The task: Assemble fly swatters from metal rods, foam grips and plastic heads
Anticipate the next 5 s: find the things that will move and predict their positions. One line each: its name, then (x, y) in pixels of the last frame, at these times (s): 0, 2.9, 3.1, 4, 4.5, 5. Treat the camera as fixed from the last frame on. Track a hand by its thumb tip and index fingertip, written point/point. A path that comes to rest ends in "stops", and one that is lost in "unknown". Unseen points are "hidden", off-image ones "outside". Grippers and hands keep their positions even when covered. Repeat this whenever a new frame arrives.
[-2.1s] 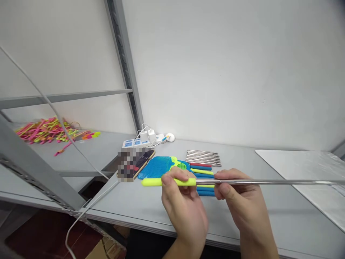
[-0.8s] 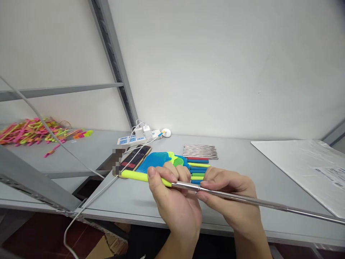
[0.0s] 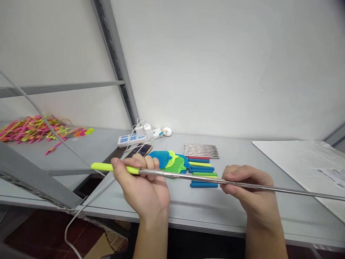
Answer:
neon yellow telescopic fly swatter: (243, 185) (293, 180) (285, 203) (260, 166) (254, 170) (222, 187)
left hand: (116, 157)/(138, 172) (156, 197)/(154, 213) (170, 218)/(166, 227) (196, 218)/(200, 218) unknown
right hand: (223, 187)/(228, 180) (299, 163)/(285, 193) outside/(321, 210) (240, 170)/(198, 170) (307, 142)/(313, 147) (233, 170)/(207, 168)

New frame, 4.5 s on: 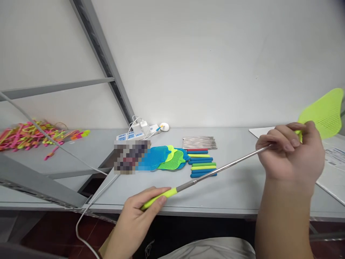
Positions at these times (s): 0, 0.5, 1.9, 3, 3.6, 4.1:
neon yellow telescopic fly swatter: (248, 156) (214, 173) (242, 149) stops
blue foam grip: (203, 176) (203, 176) (203, 176) (199, 169) (194, 170) (187, 170)
telescopic metal rod: hidden hidden hidden hidden (195, 125) (206, 161)
right hand: (298, 125)/(303, 129) (228, 158)/(203, 158) (250, 162)/(245, 154) (188, 135)/(188, 131) (196, 127)/(194, 126) (219, 161)/(207, 158)

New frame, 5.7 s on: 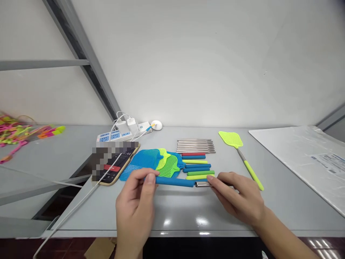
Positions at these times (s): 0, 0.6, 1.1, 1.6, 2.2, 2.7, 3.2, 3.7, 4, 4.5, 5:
blue foam grip: hidden (182, 203) (175, 220) (157, 219) (162, 221) (139, 229) (86, 234) (89, 250) (99, 251) (179, 233) (180, 234)
telescopic metal rod: (211, 184) (226, 196) (204, 209) (195, 208) (193, 213) (155, 204) (111, 195) (130, 200) (142, 207) (205, 211) (212, 215)
blue plastic swatter head: (140, 163) (140, 163) (140, 163) (140, 163) (140, 163) (140, 163) (136, 170) (144, 176) (183, 166) (261, 192) (274, 200)
right hand: (217, 184)/(209, 180) (209, 202)/(205, 192) (199, 213)/(200, 203) (211, 205)/(208, 205) (202, 211)/(202, 215) (165, 197)/(156, 183) (130, 185)/(131, 162) (143, 196)/(138, 185) (188, 176)/(184, 173) (274, 205)/(262, 219) (288, 216)/(271, 231)

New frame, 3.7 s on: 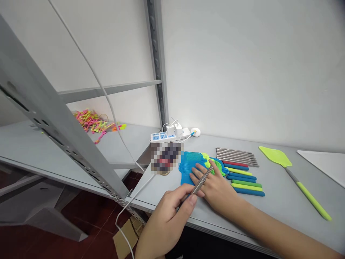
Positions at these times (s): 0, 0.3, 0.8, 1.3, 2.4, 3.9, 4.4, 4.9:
blue foam grip: (177, 209) (186, 212) (242, 224) (243, 226) hidden (238, 226) (202, 191) (181, 174)
telescopic metal rod: (201, 182) (212, 190) (266, 212) (274, 218) (273, 231) (284, 233) (274, 209) (273, 207)
blue plastic swatter head: (193, 170) (237, 167) (336, 210) outside outside outside outside hidden
left hand: (196, 195)/(202, 193) (205, 200)/(209, 200) (262, 226)/(262, 223) (259, 228)/(264, 217) (265, 236)/(266, 244) (294, 230)/(290, 232) (242, 197)/(241, 201) (194, 176)/(200, 185)
right hand: (196, 186)/(190, 177) (247, 176)/(243, 171) outside/(343, 236) outside (319, 231)/(329, 258) (308, 220)/(305, 244) outside outside

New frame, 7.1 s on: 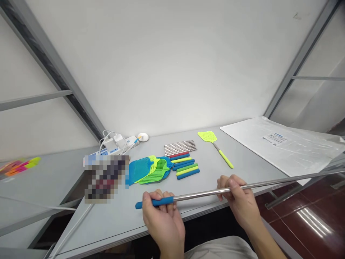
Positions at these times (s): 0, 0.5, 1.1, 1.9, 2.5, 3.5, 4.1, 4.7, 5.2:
blue foam grip: (155, 203) (154, 198) (151, 203) (136, 203) (157, 202) (136, 205) (159, 202) (135, 203) (159, 204)
telescopic metal rod: (253, 186) (254, 195) (255, 203) (244, 185) (252, 206) (219, 191) (219, 199) (192, 189) (194, 192)
blue plastic swatter head: hidden hidden hidden hidden hidden (311, 171) (293, 190) (256, 171) (237, 175)
left hand: (151, 192)/(162, 205) (146, 187)/(158, 197) (142, 190)/(155, 202) (128, 194)/(139, 206) (148, 191)/(162, 203) (134, 193)/(146, 207) (151, 191)/(164, 203) (129, 192)/(140, 203) (155, 193)/(171, 202)
right hand: (224, 182)/(228, 201) (207, 197)/(207, 196) (201, 209)/(201, 200) (224, 189)/(225, 186) (202, 211)/(201, 204) (217, 196)/(218, 193) (199, 204)/(202, 202) (256, 176)/(239, 173) (214, 186)/(202, 184)

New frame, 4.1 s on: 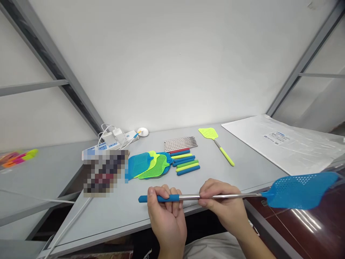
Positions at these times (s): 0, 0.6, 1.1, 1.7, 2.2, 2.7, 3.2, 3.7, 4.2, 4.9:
blue foam grip: (159, 198) (134, 198) (159, 200) (252, 153) (233, 154) (220, 155) (222, 157) (222, 157) hidden hidden
telescopic metal rod: (221, 196) (193, 186) (195, 189) (244, 137) (211, 145) (212, 145) (212, 145) (212, 145) hidden hidden
blue plastic swatter head: (302, 191) (262, 170) (241, 173) (235, 111) (202, 135) (203, 133) (202, 133) (202, 133) (202, 133) hidden
left hand: (150, 186)/(164, 199) (128, 187)/(140, 198) (155, 189)/(171, 198) (166, 179)/(166, 173) (168, 180)/(170, 176) (167, 181)/(169, 179) (169, 180)/(169, 179) (169, 182)/(170, 180) (184, 184)/(183, 174) (181, 187)/(181, 180)
right hand: (200, 201)/(203, 199) (261, 174)/(242, 171) (216, 184)/(204, 181) (238, 141)/(238, 147) (214, 147)/(213, 146) (223, 161)/(228, 153) (226, 163)/(229, 157) (226, 163)/(228, 157) (183, 143)/(181, 141) (173, 142)/(172, 138)

